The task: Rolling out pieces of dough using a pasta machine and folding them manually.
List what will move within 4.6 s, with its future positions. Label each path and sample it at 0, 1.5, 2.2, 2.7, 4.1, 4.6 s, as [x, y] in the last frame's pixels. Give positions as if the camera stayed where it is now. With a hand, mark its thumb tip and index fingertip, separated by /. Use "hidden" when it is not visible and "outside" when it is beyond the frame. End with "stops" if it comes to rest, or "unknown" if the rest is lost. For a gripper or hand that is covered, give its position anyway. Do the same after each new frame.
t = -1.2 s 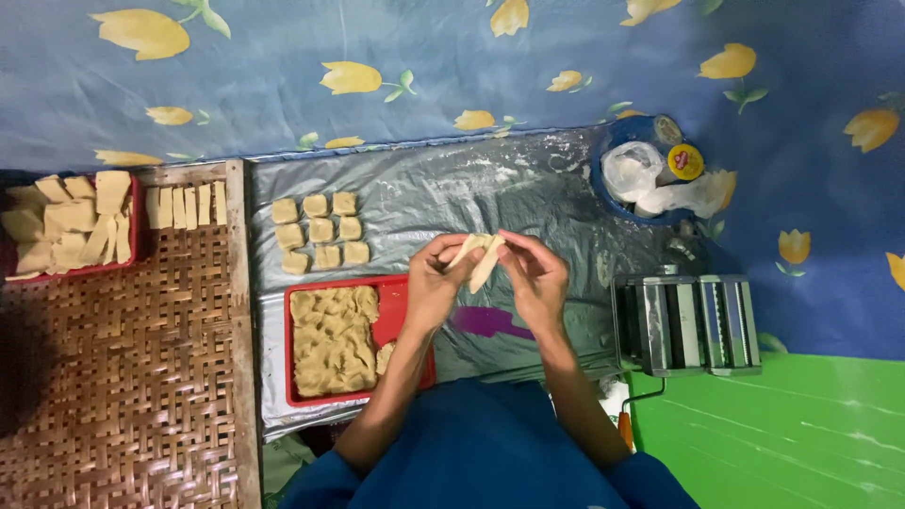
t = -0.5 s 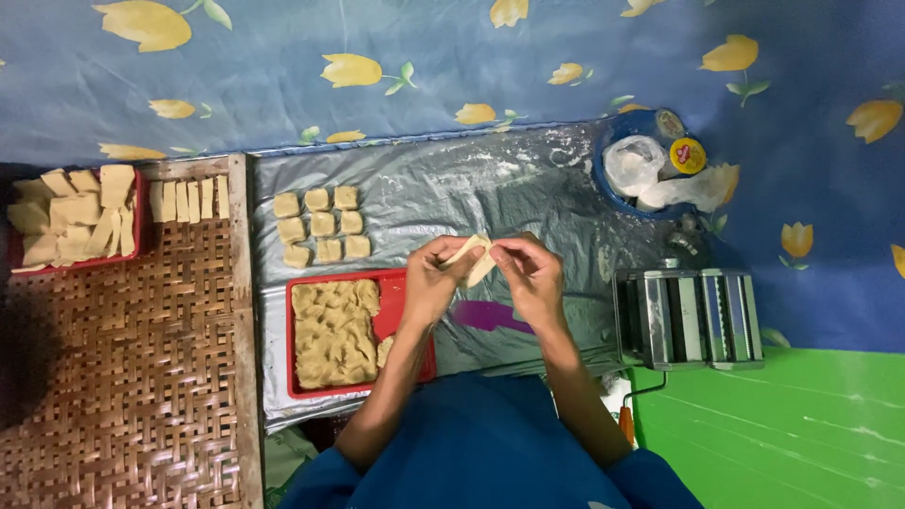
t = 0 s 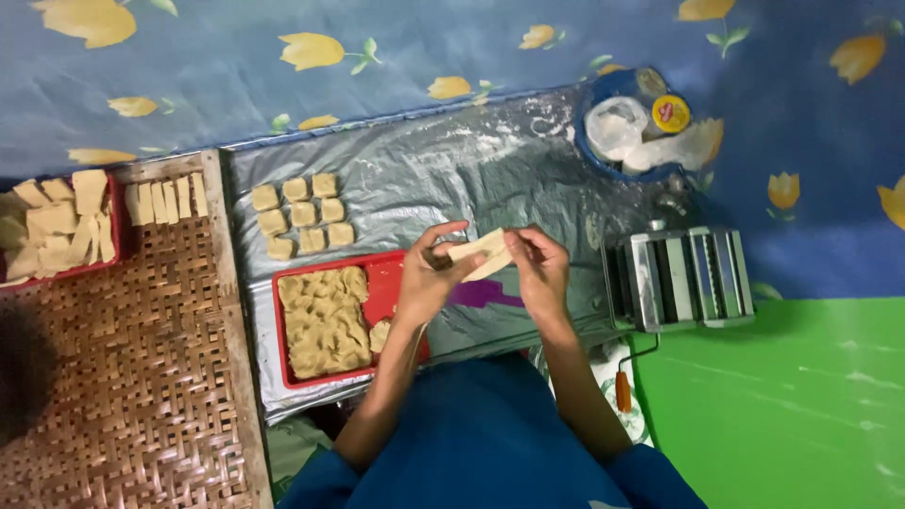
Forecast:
pale folded dough piece: [482, 254] [683, 311] [721, 311] [728, 311] [725, 274] [716, 272]
left hand: [483, 263]/[467, 226] [671, 307]/[662, 285] [700, 293]/[696, 293] [723, 304]/[719, 302] [736, 268]/[733, 265] [725, 263]/[723, 264]
right hand: [509, 240]/[505, 236] [701, 318]/[698, 298] [739, 312]/[732, 295] [738, 310]/[735, 296] [733, 278]/[746, 268] [640, 366]/[640, 363]

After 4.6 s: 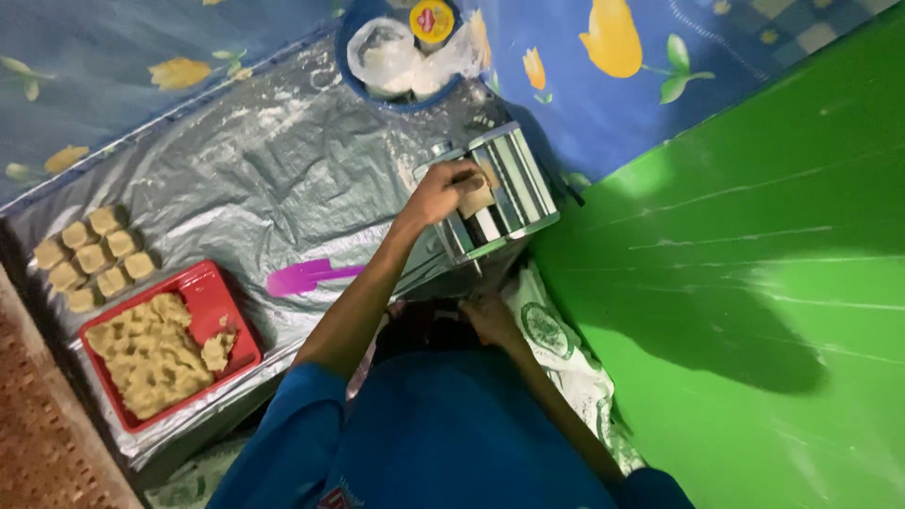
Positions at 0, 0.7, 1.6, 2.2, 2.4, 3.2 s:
pale folded dough piece: [477, 192] [473, 207] [479, 211] [472, 219] [471, 216] [469, 210]
pasta machine crank with orange handle: [477, 298] [447, 332] [535, 288] [528, 291] [521, 290] [457, 327]
left hand: [480, 180]/[482, 181] [482, 197]/[490, 188] [467, 195]/[478, 183] [442, 214]/[465, 211] [434, 206]/[463, 204] [426, 217]/[432, 216]
right hand: [463, 301]/[471, 296] [421, 356]/[431, 362] [537, 290]/[544, 297] [531, 288]/[540, 301] [522, 291]/[529, 299] [445, 350]/[442, 348]

